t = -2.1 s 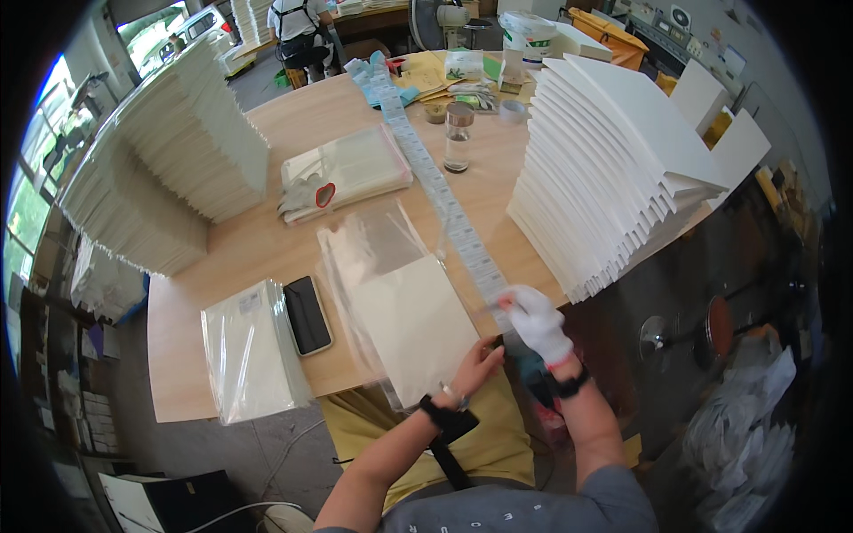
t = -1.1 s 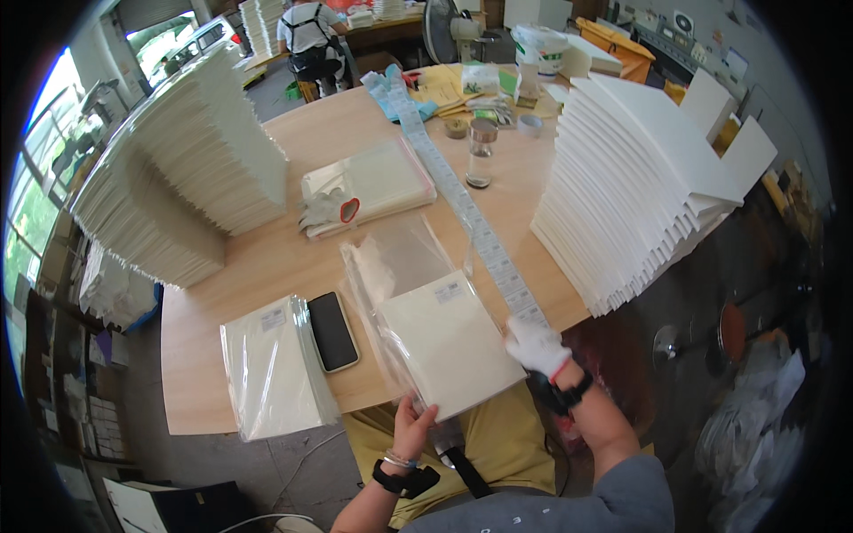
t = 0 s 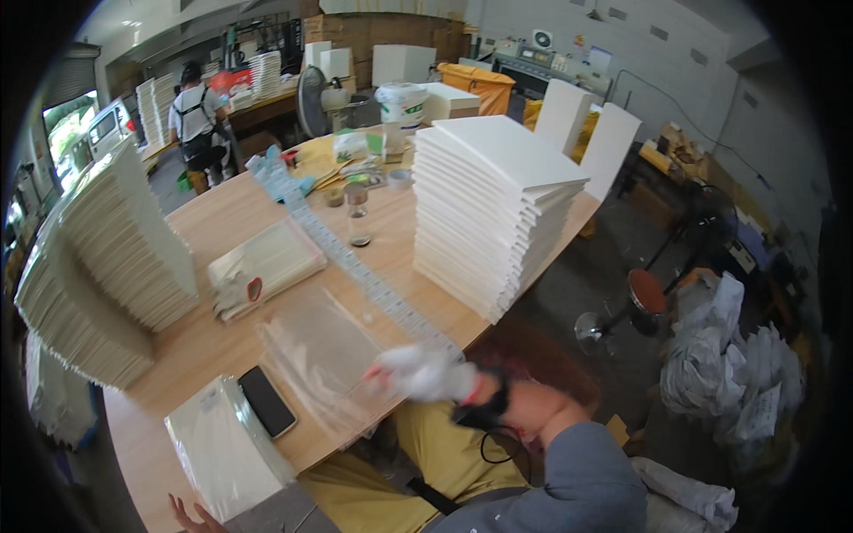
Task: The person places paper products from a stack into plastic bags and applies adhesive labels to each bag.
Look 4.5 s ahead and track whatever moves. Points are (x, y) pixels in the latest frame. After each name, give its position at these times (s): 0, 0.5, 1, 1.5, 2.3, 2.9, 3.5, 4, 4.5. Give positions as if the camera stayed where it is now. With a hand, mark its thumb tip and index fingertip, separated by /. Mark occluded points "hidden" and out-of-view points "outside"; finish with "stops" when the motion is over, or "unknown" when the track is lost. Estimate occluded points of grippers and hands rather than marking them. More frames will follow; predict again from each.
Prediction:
white paper pad: (510, 148) (515, 157) (517, 145) (453, 411) (420, 397) (367, 379) (363, 375) stops
clear plastic bag: (327, 360) (327, 360) (327, 360) (332, 353) (332, 359) (369, 382) stops
left hand: (194, 503)/(171, 498) (283, 457)/(281, 446) (363, 401)/(359, 400) (348, 396)/(346, 398) (384, 404)/(382, 398) (420, 434)/(421, 430) (374, 457)/(388, 452) (365, 468)/(371, 463) (371, 465)/(372, 454)
right hand: (384, 384)/(373, 379) (595, 198)/(586, 197) (581, 157)/(574, 157) (522, 366)/(508, 360) (486, 401)/(477, 392) (428, 410)/(424, 405) (388, 456)/(389, 451) (532, 356)/(536, 359) (442, 401)/(440, 395)

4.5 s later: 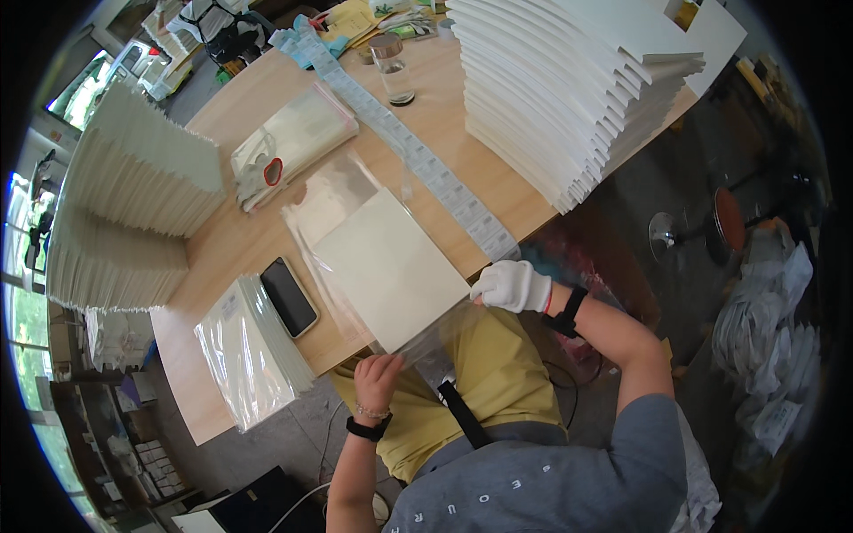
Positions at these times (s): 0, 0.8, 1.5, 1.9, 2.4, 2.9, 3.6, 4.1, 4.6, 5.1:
white paper pad: (391, 269) (406, 284) (400, 279) (400, 279) (404, 291) (394, 291) (246, 346) (243, 354) stops
white paper pad: (606, 16) (606, 16) (606, 16) (606, 16) (606, 16) (606, 16) (606, 16) (606, 16) outside (528, 190)
clear plastic bag: (396, 277) (406, 284) (400, 279) (400, 279) (404, 291) (394, 291) (246, 346) (243, 354) stops
clear plastic bag: (331, 204) (331, 204) (331, 204) (331, 204) (331, 204) (331, 204) (331, 204) (331, 204) (331, 204) (360, 243)
long strip of adhesive labels: (416, 153) (423, 157) (377, 144) (356, 144) stops
small printed label: hidden hidden (517, 263) (438, 239) (396, 235) (390, 230) (235, 293) (226, 305) stops
left hand: (398, 369)/(399, 358) (390, 358)/(377, 356) (504, 263)/(492, 279) (460, 322)/(447, 301) (400, 361)/(397, 354) (387, 356)/(374, 332) (246, 401)/(235, 387) (236, 401)/(220, 390) (368, 316)/(356, 290) (381, 293)/(376, 291)
right hand: (484, 304)/(483, 296) (525, 256)/(535, 253) (541, 275)/(533, 271) (451, 223)/(446, 219) (396, 223)/(393, 213) (469, 299)/(471, 290) (280, 368)/(272, 354) (689, 110)/(665, 98) (693, 21)/(679, 23) (660, 222)/(635, 196)

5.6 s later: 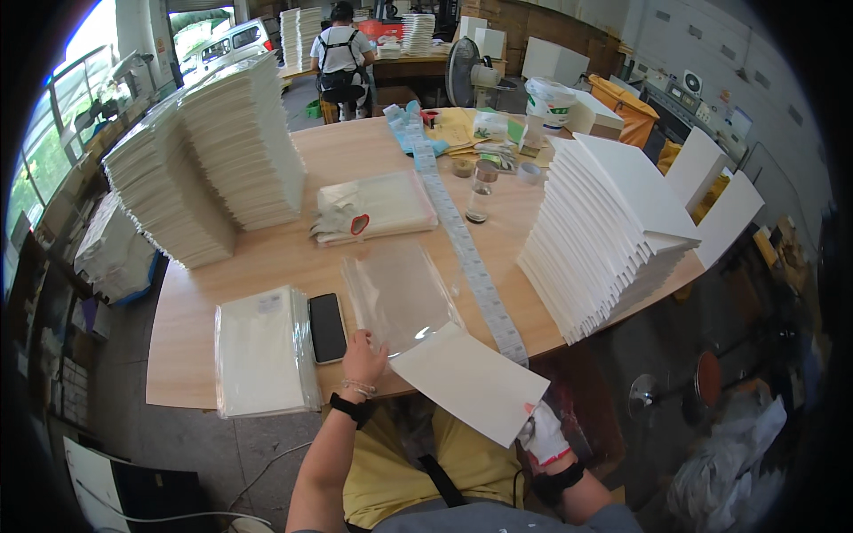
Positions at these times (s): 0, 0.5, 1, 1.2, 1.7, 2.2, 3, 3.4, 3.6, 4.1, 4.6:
white paper pad: (471, 381) (470, 369) (446, 374) (434, 338) (432, 339) (430, 343) (433, 343) (436, 341) (435, 349) (434, 359) (436, 349)
clear plastic bag: (403, 301) (404, 309) (431, 358) (435, 344) (434, 348) (434, 351) (438, 351) (440, 348) (437, 348) (435, 358) (436, 349)
long strip of adhesive labels: (458, 235) (458, 235) (458, 235) (458, 235) (458, 235) (458, 235) (458, 235) (458, 235) (458, 235) (490, 269) (473, 257)
left hand: (382, 343)/(374, 340) (410, 364)/(417, 367) (450, 423)/(452, 416) (445, 415)/(448, 411) (401, 415)/(416, 416) (390, 422)/(395, 418) (395, 422)/(400, 413) (393, 423)/(400, 415) (394, 414)/(390, 414) (382, 413)/(385, 414) (505, 368)/(499, 377)
right hand: (529, 404)/(522, 398) (522, 402)/(519, 395) (477, 421)/(474, 417) (469, 389)/(463, 387) (418, 421)/(419, 416) (593, 381)/(592, 381) (550, 403)/(548, 398) (495, 394)/(494, 391) (488, 385)/(495, 388) (519, 376)/(527, 374) (531, 379)/(528, 366)

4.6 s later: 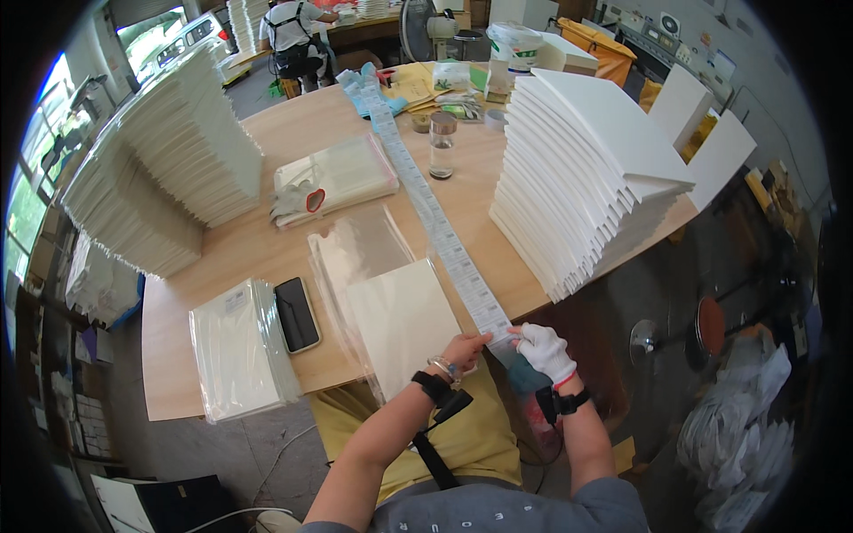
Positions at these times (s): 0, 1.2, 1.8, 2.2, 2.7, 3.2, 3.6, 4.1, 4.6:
white paper pad: (405, 324) (405, 324) (411, 328) (263, 323) (235, 351) stops
white paper pad: (613, 123) (613, 123) (613, 123) (613, 123) (613, 123) (613, 123) (618, 128) (633, 109) (480, 388)
clear plastic bag: (405, 324) (405, 324) (411, 328) (263, 323) (235, 351) stops
clear plastic bag: (360, 247) (360, 247) (360, 247) (360, 247) (360, 247) (360, 247) (360, 247) (360, 247) (380, 274)
long strip of adhesive labels: (435, 220) (427, 202) stops
small printed label: (500, 333) (419, 283) (411, 278) (275, 257) (235, 301) stops
left hand: (489, 334)/(482, 344) (374, 401)/(369, 391) (396, 391)/(388, 371) (238, 405)/(225, 377) (199, 402)/(186, 389) (273, 385)/(267, 370) (328, 389)/(330, 374) (379, 339)/(380, 329) (392, 336)/(390, 335)
right hand: (518, 345)/(512, 330) (433, 268)/(429, 268) (464, 319)/(473, 311) (325, 360)/(314, 337) (295, 361)/(288, 348) (695, 209)/(690, 201) (696, 190)/(690, 187) (702, 164)/(699, 161) (563, 368)/(550, 353)

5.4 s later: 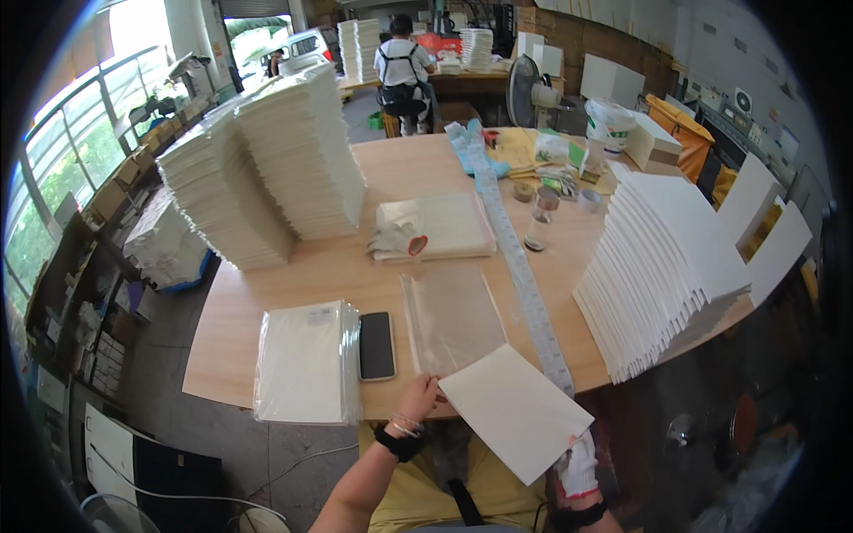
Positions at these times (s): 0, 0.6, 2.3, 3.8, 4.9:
white paper pad: (517, 410) (505, 413) (482, 369) (486, 385) (482, 394)
clear plastic bag: (456, 326) (463, 339) (484, 377) (486, 385) (482, 394)
long strip of adhesive labels: (514, 260) (514, 260) (514, 260) (527, 286) (521, 267)
small printed label: hidden hidden hidden (558, 410) (492, 349)
left hand: (435, 378)/(441, 382) (486, 426)/(494, 418) (433, 433)/(444, 423) (549, 404)/(535, 411) (444, 446)/(441, 436)
right hand: (571, 436)/(569, 424) (547, 459)/(549, 448) (552, 425)/(551, 411) (575, 418)/(573, 411) (506, 338)/(515, 332)

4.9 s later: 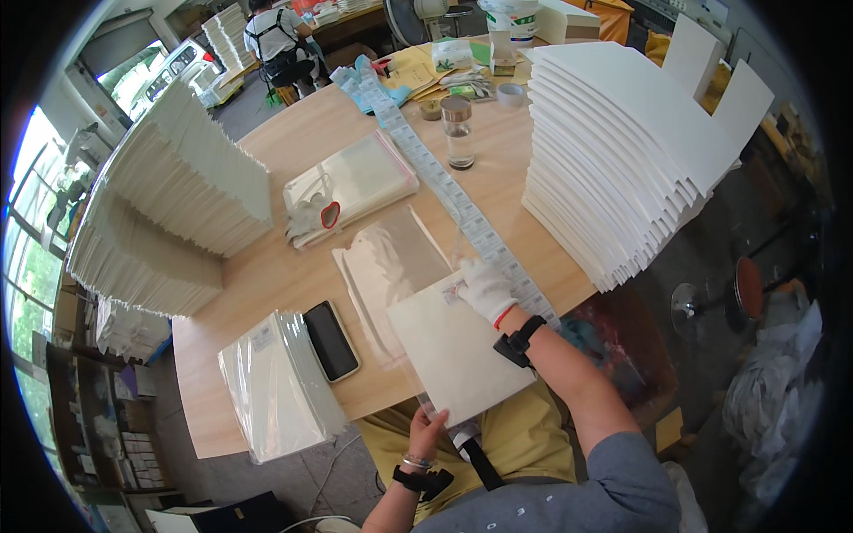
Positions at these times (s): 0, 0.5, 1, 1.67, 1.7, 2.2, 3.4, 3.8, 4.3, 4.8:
white paper pad: (460, 346) (428, 355) (269, 382) (270, 389) stops
white paper pad: (646, 107) (646, 107) (646, 107) (646, 107) (646, 107) (650, 95) (495, 328) (491, 348) (454, 310) (453, 309)
clear plastic bag: (460, 346) (428, 355) (269, 382) (270, 389) stops
clear plastic bag: (388, 260) (388, 260) (388, 260) (388, 260) (388, 260) (388, 260) (389, 301) (422, 323) (438, 335) (445, 350)
small printed label: (454, 292) (432, 288) (264, 330) stops
left hand: (443, 412)/(437, 402) (401, 423)/(383, 392) (259, 434)/(248, 415) (363, 416)/(356, 400) (372, 411)/(367, 392) (409, 339)/(406, 334) (418, 332)/(425, 332) (478, 362)/(480, 349) (469, 394)/(470, 385) (437, 403)/(453, 401)
right hand: (463, 278)/(471, 268) (487, 376)/(481, 356) (310, 407)/(302, 392) (733, 201)/(722, 197) (733, 197)/(720, 193) (724, 130)/(718, 135) (550, 364)/(547, 358) (535, 390)/(531, 385) (497, 364)/(491, 365) (445, 417)/(447, 412)

